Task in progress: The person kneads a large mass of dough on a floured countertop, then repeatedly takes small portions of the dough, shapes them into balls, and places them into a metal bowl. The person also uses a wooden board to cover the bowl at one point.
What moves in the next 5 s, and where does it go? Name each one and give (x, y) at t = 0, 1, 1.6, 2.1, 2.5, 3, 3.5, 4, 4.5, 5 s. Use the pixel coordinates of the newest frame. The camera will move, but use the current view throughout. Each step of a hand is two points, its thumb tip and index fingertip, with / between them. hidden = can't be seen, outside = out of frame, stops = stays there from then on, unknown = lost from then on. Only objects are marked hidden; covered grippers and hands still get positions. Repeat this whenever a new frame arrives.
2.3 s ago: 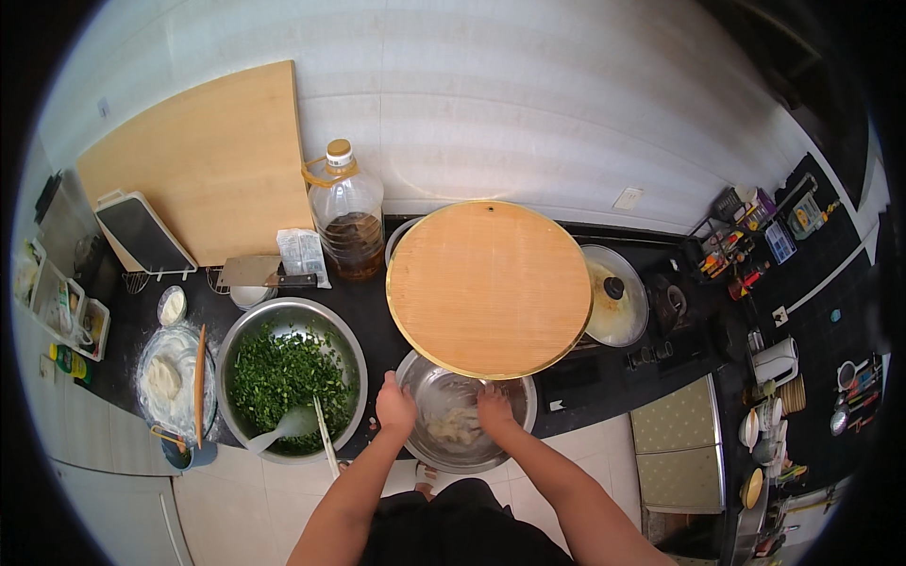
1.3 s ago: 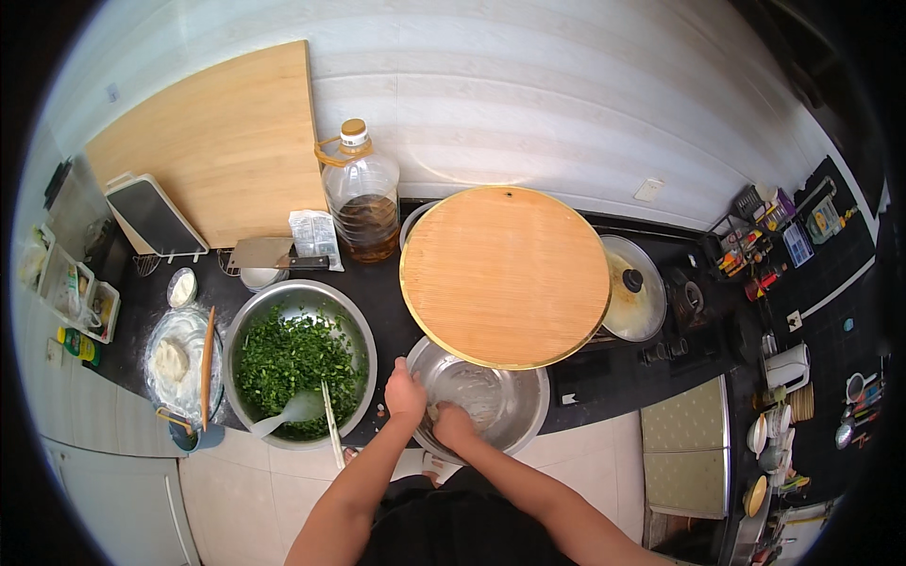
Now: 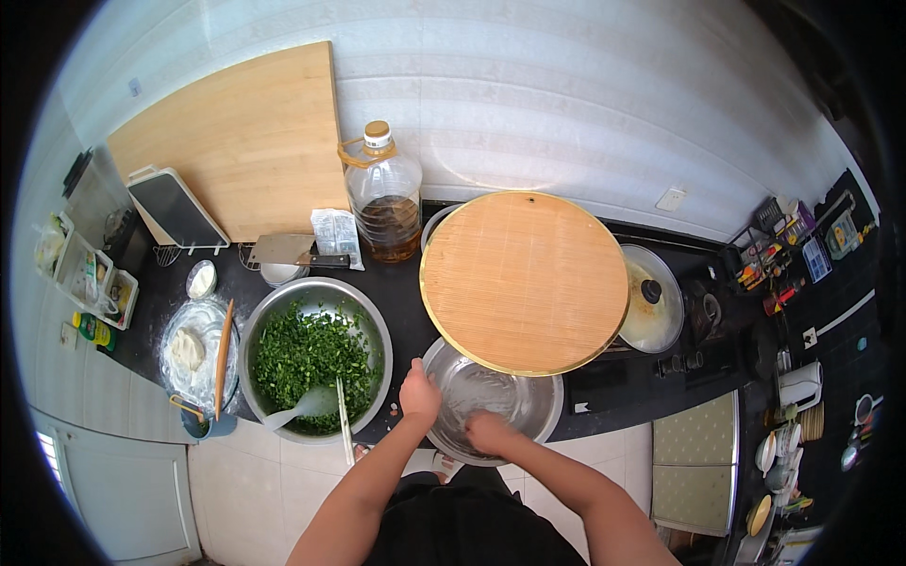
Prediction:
lump of dough scraps: (471, 423) (474, 425) (453, 408) (478, 406) (405, 395) (177, 362) hidden hidden hidden hidden
left hand: (432, 377)/(421, 370) (432, 375)/(421, 367) (433, 378)/(422, 371) (459, 398)/(451, 368) (409, 406)/(407, 386) (194, 377)/(176, 354) (205, 360)/(204, 340) (185, 347)/(172, 329) (389, 392)/(382, 359) (430, 387)/(419, 380)
right hand: (472, 429)/(472, 428) (475, 420)/(481, 420) (450, 405)/(451, 397) (501, 399)/(486, 395) (492, 391)/(481, 389) (483, 403)/(477, 397) (486, 420)/(484, 414) (508, 411)/(506, 404) (512, 399)/(510, 394) (474, 425)/(470, 415)

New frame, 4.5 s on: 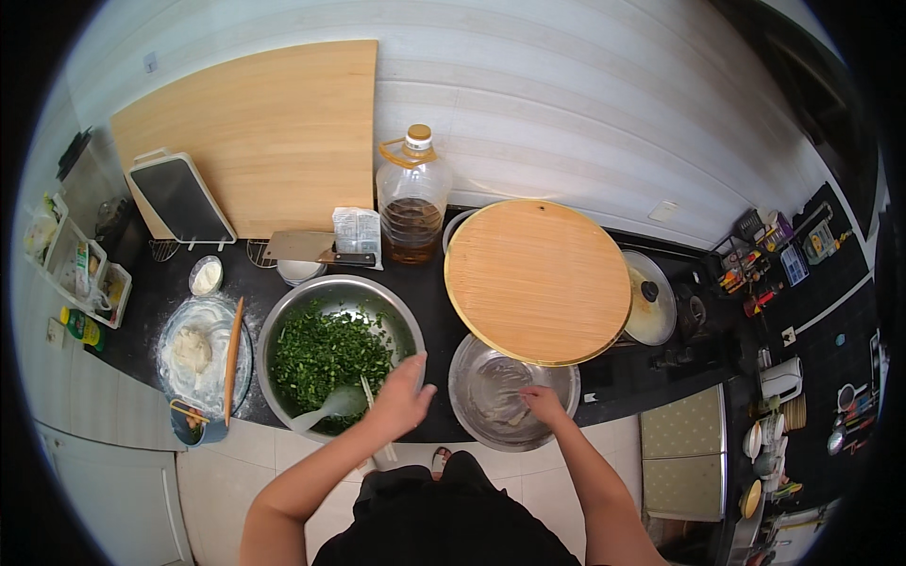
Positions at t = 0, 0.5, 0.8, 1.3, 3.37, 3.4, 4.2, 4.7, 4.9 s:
small bit of dough: hidden hidden hidden hidden hidden hidden (462, 388) (513, 416) (506, 416)
left hand: (427, 387)/(419, 354) (453, 383)/(443, 377) stops
right hand: (525, 394)/(522, 390) (490, 420)/(486, 411) (516, 391)/(516, 380) (518, 387)/(514, 372) (464, 397)/(458, 389) (467, 398)/(461, 390) (466, 393)/(462, 390) (515, 402)/(514, 399) (507, 417)/(506, 416)

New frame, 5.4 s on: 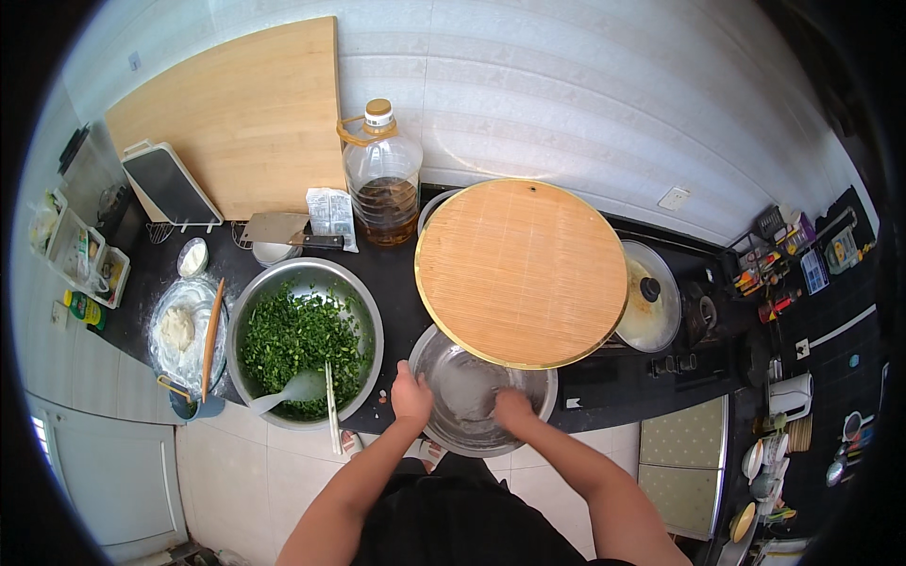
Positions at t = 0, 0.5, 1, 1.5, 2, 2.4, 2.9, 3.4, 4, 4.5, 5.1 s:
small bit of dough: hidden hidden hidden hidden hidden (452, 414) (476, 417) (478, 424) hidden hidden hidden
right hand: (500, 405)/(501, 403) (504, 391)/(503, 383) (503, 374)/(501, 362) (501, 383)/(501, 373) (494, 401)/(491, 396) (459, 414)/(452, 410) (484, 422)/(477, 418) (483, 427)/(479, 424) (510, 392)/(507, 388) (494, 383)/(495, 382) (460, 375)/(459, 370)

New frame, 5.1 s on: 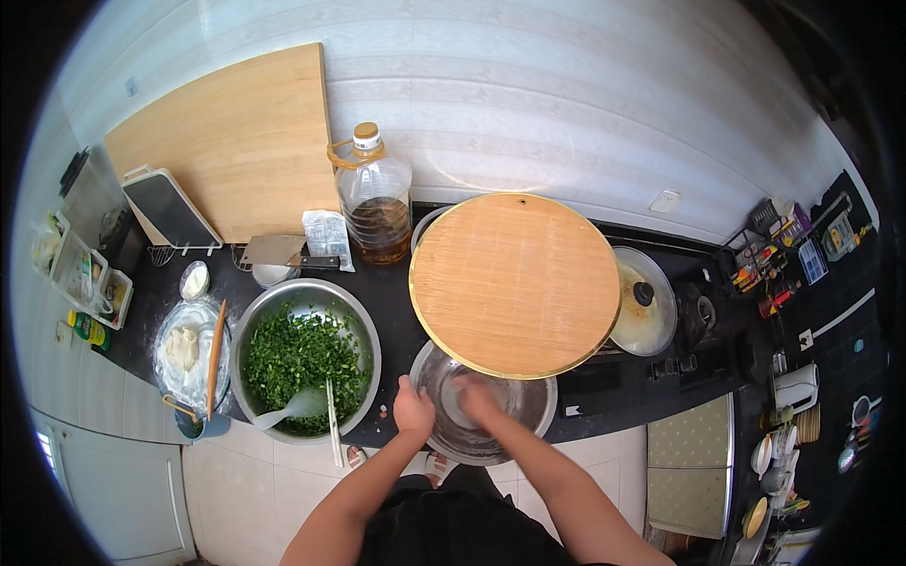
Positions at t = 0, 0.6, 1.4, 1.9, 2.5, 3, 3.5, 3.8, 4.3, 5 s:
small bit of dough: hidden (447, 432) (458, 432) (468, 409) (390, 428) (180, 409) (171, 378) (184, 348) hidden hidden
left hand: (422, 391)/(408, 383) (418, 384)/(411, 381) (420, 386)/(408, 381) (427, 403)/(407, 382) (396, 429)/(394, 421) (184, 408)/(182, 407) (166, 369)/(172, 369) (186, 355)/(185, 353) (187, 356)/(184, 348) (171, 348)/(171, 342)
right hand: (459, 388)/(457, 383) (444, 433)/(444, 429) (464, 430)/(461, 429) (475, 410)/(465, 402) (408, 433)/(392, 425) (244, 395)/(243, 389) (193, 368)/(195, 365) (208, 363)/(209, 360) (227, 368)/(229, 359) (223, 303)/(227, 293)

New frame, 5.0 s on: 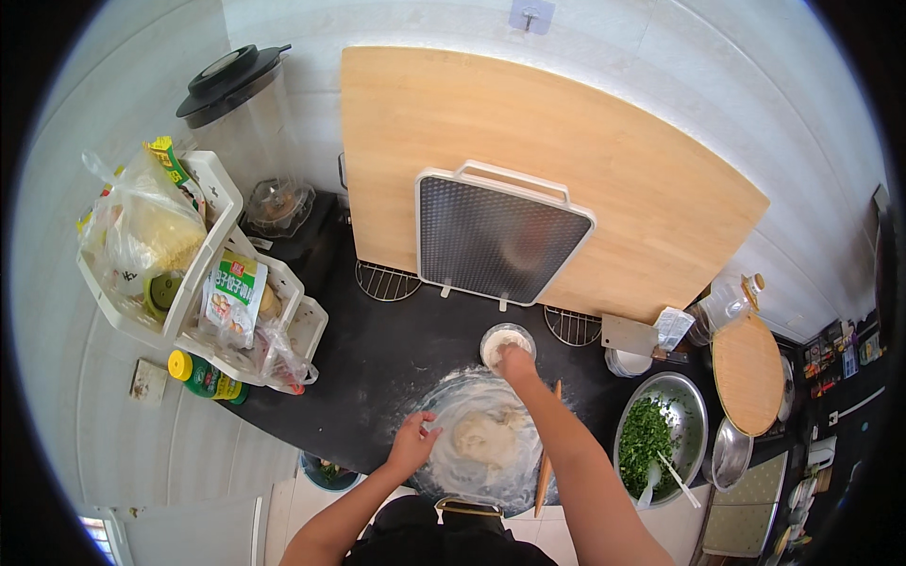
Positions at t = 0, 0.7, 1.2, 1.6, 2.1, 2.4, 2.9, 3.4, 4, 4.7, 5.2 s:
large mass of dough: (481, 437) (481, 437) (481, 437) (483, 436) (484, 436) (470, 434) (467, 424) (481, 441) (483, 431) (465, 437) (462, 423)
left hand: (440, 430)/(432, 419) (436, 435)/(434, 429) (455, 436)/(449, 426) (467, 438)/(454, 424) (482, 438)/(462, 419) (473, 443)/(462, 424) (467, 436)/(458, 415) (474, 459)/(478, 445) (460, 439)/(452, 423) (460, 450)/(455, 443) (460, 444)/(457, 437)
right hand: (498, 365)/(500, 351) (517, 424)/(506, 417) (535, 408)/(528, 396) (507, 419)/(516, 405) (502, 423)/(501, 407) (471, 427)/(476, 419) (470, 403)/(478, 410) (484, 431)/(487, 431) (508, 404)/(510, 400) (465, 432)/(473, 423) (466, 398)/(475, 404)

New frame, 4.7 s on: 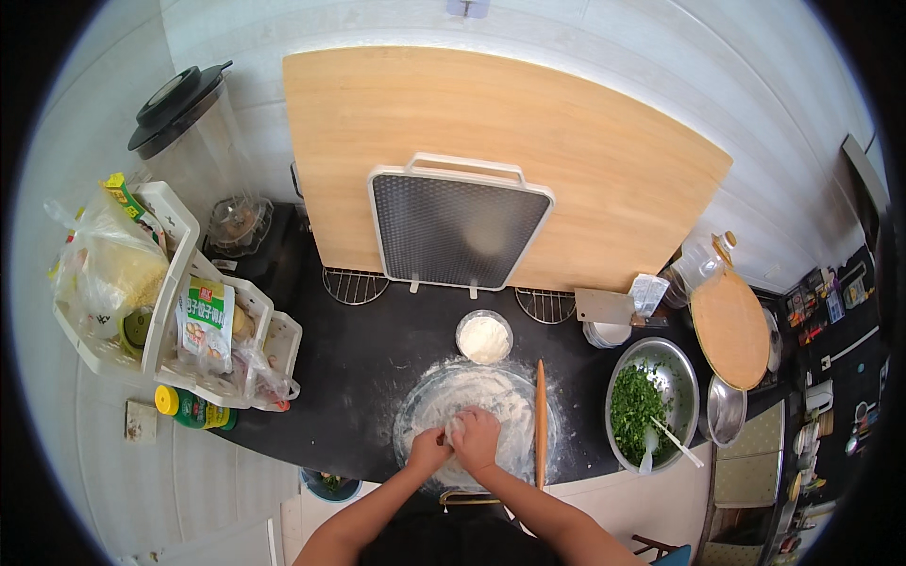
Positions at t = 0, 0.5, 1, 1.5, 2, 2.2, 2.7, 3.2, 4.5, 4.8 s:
large mass of dough: (456, 430) (451, 417) (445, 440) (454, 427) (465, 431) (461, 435) (443, 441) (445, 422) (472, 422) (463, 432)
left hand: (453, 443)/(447, 437) (452, 437)/(448, 431) (443, 439)/(442, 430) (442, 432)/(441, 424) (444, 432)/(434, 414) (453, 442)/(441, 430) (444, 448)/(434, 440) (444, 438)/(430, 414) (467, 439)/(456, 409) (464, 447)/(456, 418)
right hand: (455, 425)/(461, 415) (451, 391)/(460, 395) (445, 436)/(449, 428) (458, 389)/(460, 386) (490, 401)/(486, 409) (484, 407)/(478, 415) (442, 443)/(447, 426) (447, 407)/(448, 404) (489, 398)/(481, 402) (473, 412)/(471, 411)

